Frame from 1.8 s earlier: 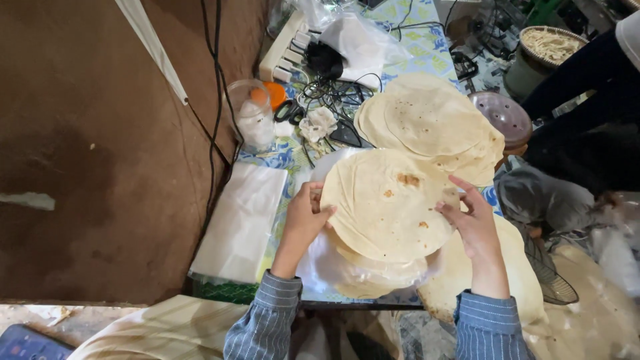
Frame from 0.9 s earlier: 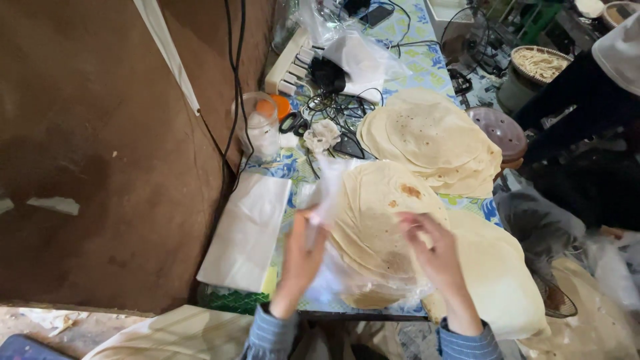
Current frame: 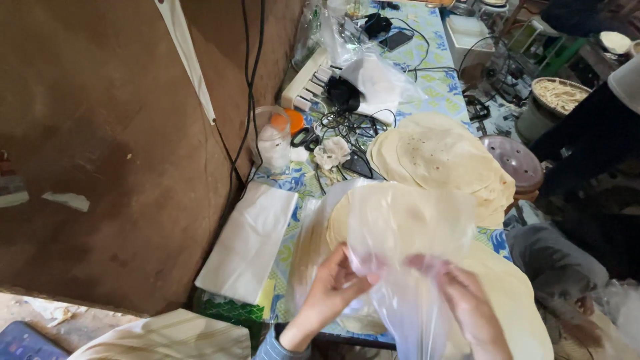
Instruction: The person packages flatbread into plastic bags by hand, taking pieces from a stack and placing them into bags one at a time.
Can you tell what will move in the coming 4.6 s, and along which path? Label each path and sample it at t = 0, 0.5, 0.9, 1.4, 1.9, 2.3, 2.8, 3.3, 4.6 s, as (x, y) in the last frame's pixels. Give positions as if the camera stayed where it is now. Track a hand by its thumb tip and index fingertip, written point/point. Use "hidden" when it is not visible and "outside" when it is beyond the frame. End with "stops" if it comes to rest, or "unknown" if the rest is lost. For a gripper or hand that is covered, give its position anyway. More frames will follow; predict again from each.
clear plastic sheet: (408, 255) (394, 257) (419, 224) (383, 246) (386, 250) (386, 244) stops
left hand: (375, 281)/(368, 259) (345, 225)/(343, 197) (350, 209)/(355, 179) (336, 230)/(316, 205) (334, 246)/(316, 210) (339, 228)/(311, 200) (351, 234)/(325, 207) (314, 233)/(287, 210) (332, 246)/(321, 217)
right hand: (442, 271)/(424, 265) (464, 239)/(458, 216) (475, 226)/(489, 191) (457, 252)/(468, 229) (452, 274)/(459, 248) (460, 257)/(490, 233) (428, 247)/(450, 234) (439, 310)/(464, 277) (438, 316)/(445, 315)

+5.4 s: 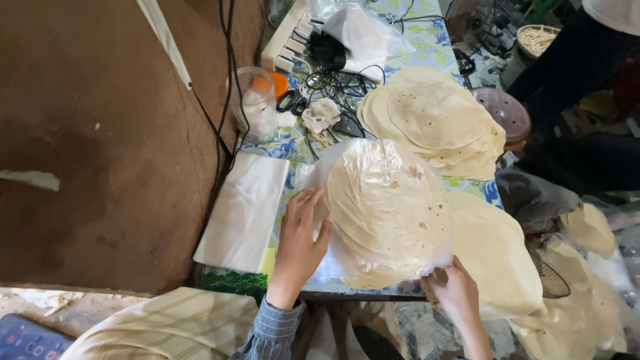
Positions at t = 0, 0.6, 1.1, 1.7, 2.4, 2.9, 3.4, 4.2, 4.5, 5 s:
pale round flatbread: (484, 252) (484, 252) (484, 252) (484, 252) (480, 240) (509, 247) (515, 250) (558, 310) (499, 317) (383, 203)
left hand: (330, 218)/(320, 190) (330, 218)/(320, 190) (358, 241)/(358, 219) (418, 311)/(423, 296) (410, 312)/(424, 286) (406, 315)/(428, 289) (405, 318)/(424, 300) (453, 327)/(450, 275) (396, 316)/(402, 302) (332, 188)/(325, 187)
right hand: (426, 275)/(434, 266) (430, 274)/(438, 263) (425, 274)/(434, 267) (435, 288)/(441, 258) (439, 286)/(441, 281) (438, 293)/(438, 290) (432, 284)/(439, 285) outside/(637, 320) (634, 290)/(619, 273) (434, 195)/(430, 187)

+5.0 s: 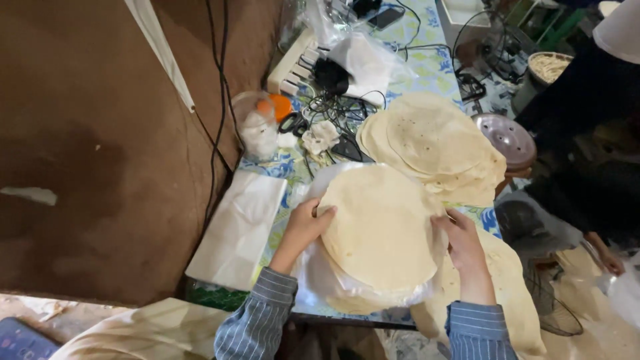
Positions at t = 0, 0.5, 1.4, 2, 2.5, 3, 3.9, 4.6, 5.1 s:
clear plastic sheet: (240, 228) (240, 228) (243, 232) (242, 232) (270, 232) (333, 214) (377, 228) stops
left hand: (334, 210)/(328, 209) (320, 215)/(311, 219) (274, 249)/(251, 247) (266, 258)/(252, 233) (248, 254)/(242, 240) (264, 261)/(255, 247) (329, 236)/(316, 239) (323, 268)/(313, 256) (346, 232)/(334, 208)
right hand: (434, 219)/(430, 211) (430, 224)/(447, 208) (372, 259)/(367, 238) (285, 262)/(286, 238) (295, 246)/(294, 227) (392, 199)/(394, 175) (440, 253)/(457, 218) (444, 270)/(444, 242) (430, 230)/(445, 206)

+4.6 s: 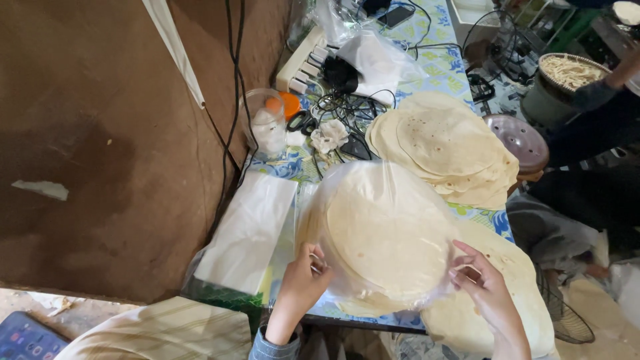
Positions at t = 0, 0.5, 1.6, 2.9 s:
left hand: (330, 268)/(319, 256) (355, 234)/(343, 208) (312, 228)/(312, 211) (345, 260)/(345, 234)
right hand: (453, 274)/(454, 246) (441, 234)/(457, 209) (428, 305)/(445, 270) (433, 303)/(440, 295)

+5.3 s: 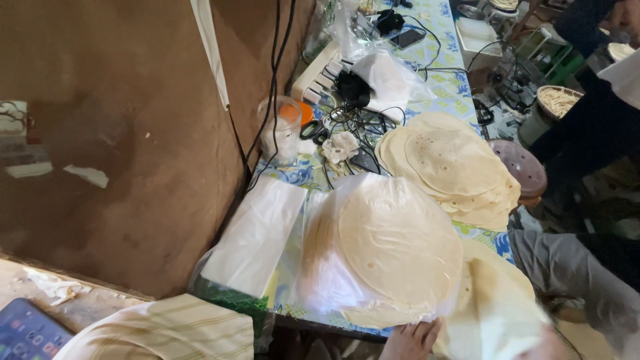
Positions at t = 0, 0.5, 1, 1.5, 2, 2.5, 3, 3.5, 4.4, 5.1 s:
pale speckled round flatbread: hidden hidden (410, 345) (393, 249) (395, 246) (393, 245) (390, 242) (390, 239) (395, 236) (395, 236)
clear plastic sheet: (252, 242) (252, 242) (252, 242) (252, 242) (252, 242) (252, 242) (252, 242) (252, 242) (265, 232) (399, 249)
left hand: (429, 342)/(437, 320) (448, 359)/(462, 341) (410, 359)/(412, 348) (351, 224)/(344, 221) (345, 223)/(341, 225) (345, 221)/(335, 226) (338, 215)/(330, 219) (335, 219)/(331, 222) (285, 243)/(284, 240) (357, 257)/(328, 214)

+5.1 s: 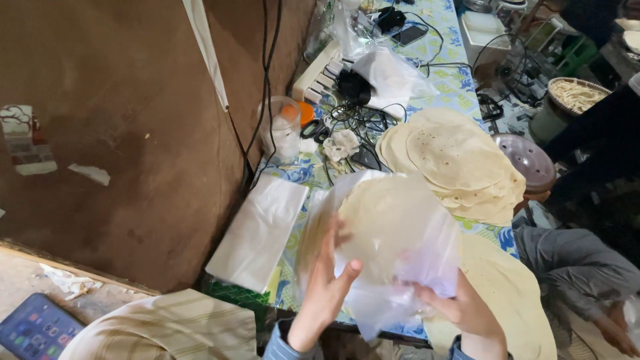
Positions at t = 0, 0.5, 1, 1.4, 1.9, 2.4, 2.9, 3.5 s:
clear plastic sheet: (398, 248) (406, 235) (397, 238) (417, 212) (400, 234) (401, 221) (413, 211) (397, 237)
left hand: (358, 256)/(328, 214) (368, 218)/(365, 226) (356, 214)/(360, 212) (361, 199)/(351, 150) (355, 198)/(346, 173) (356, 211)/(364, 185) (348, 204)/(350, 173) (352, 242)/(327, 198)
right hand: (416, 287)/(407, 259) (458, 221)/(452, 203) (428, 247)/(429, 215) (482, 229)/(514, 191) (471, 229)/(465, 219) (456, 241)/(455, 206) (467, 235)/(479, 197) (468, 261)/(477, 233)

